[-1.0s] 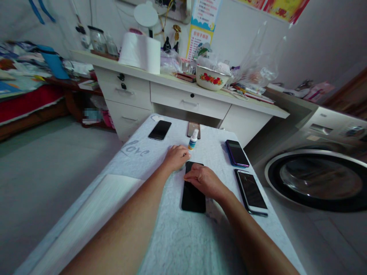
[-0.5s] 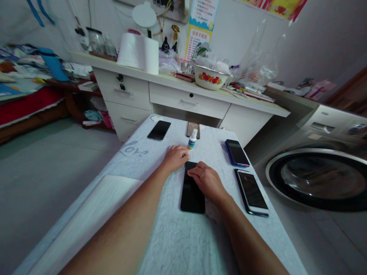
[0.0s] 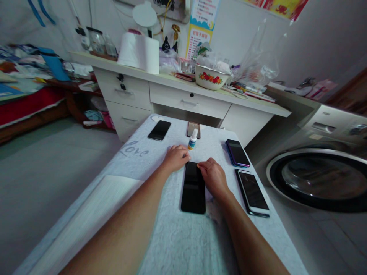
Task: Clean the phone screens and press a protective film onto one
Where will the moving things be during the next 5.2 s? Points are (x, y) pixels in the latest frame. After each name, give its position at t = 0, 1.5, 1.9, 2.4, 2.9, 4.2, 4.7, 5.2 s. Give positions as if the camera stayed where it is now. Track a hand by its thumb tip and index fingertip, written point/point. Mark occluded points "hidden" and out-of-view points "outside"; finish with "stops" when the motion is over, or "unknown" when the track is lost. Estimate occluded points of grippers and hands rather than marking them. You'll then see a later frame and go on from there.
right hand: (200, 166)/(197, 168) (204, 167)/(201, 170) (198, 172)/(195, 174) (191, 179)/(188, 183) (199, 171)/(195, 172) (203, 180)/(201, 182) (202, 180)/(197, 183) (201, 173)/(196, 176)

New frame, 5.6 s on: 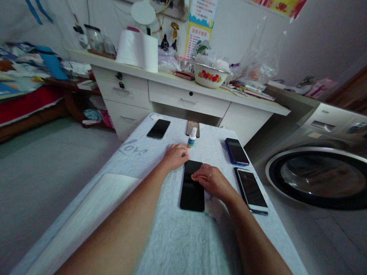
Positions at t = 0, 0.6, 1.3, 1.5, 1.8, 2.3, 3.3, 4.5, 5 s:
right hand: (196, 177)/(191, 181) (203, 165)/(199, 165) (205, 171)/(203, 173) (205, 172)/(203, 175) (205, 166)/(202, 168) (206, 168)/(202, 170) (205, 165)/(202, 166) (196, 159)/(193, 161) (199, 160)/(198, 162)

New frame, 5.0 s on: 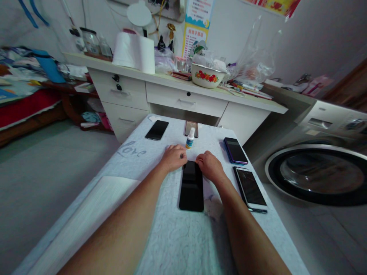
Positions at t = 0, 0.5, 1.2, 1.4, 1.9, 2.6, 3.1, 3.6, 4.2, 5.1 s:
right hand: (198, 160)/(197, 162) (200, 160)/(198, 162) (192, 159)/(191, 162) (191, 158)/(189, 162) (188, 159)/(187, 162) (189, 159)/(188, 163) (197, 160)/(194, 163) (201, 161)/(198, 163) (198, 160)/(196, 163) (188, 159)/(186, 162)

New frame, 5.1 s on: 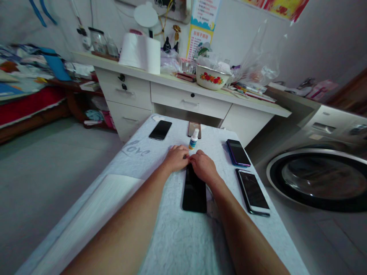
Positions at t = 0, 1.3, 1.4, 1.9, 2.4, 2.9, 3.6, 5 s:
right hand: (192, 159)/(189, 163) (203, 162)/(201, 164) (203, 162)/(201, 164) (205, 163)/(203, 165) (203, 162)/(201, 165) (199, 161)/(197, 164) (192, 159)/(191, 163) (189, 161)/(186, 163)

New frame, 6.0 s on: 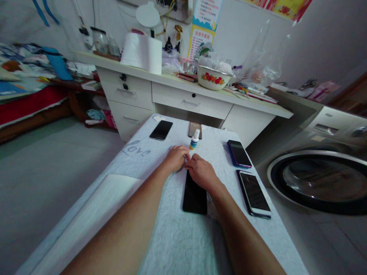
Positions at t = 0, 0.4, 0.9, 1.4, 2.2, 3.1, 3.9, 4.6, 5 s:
right hand: (188, 167)/(185, 169) (188, 167)/(185, 169) (188, 171)/(185, 174) (189, 176)/(184, 180) (189, 171)/(185, 174) (187, 191)/(183, 196) (190, 179)/(186, 181) (194, 177)/(189, 180) (189, 185)/(186, 189)

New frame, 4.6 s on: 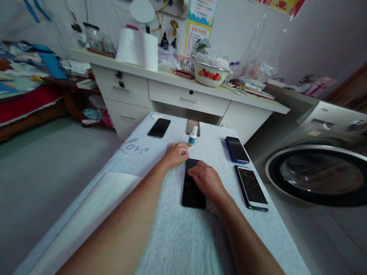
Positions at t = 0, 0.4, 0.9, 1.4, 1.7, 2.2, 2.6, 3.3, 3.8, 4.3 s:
right hand: (192, 173)/(188, 176) (188, 181)/(185, 185) (187, 196)/(187, 205) (186, 195)/(185, 203) (189, 187)/(185, 191) (188, 199)/(186, 209) (188, 208)/(182, 216) (193, 187)/(188, 191) (198, 181)/(193, 183) (190, 193)/(186, 200)

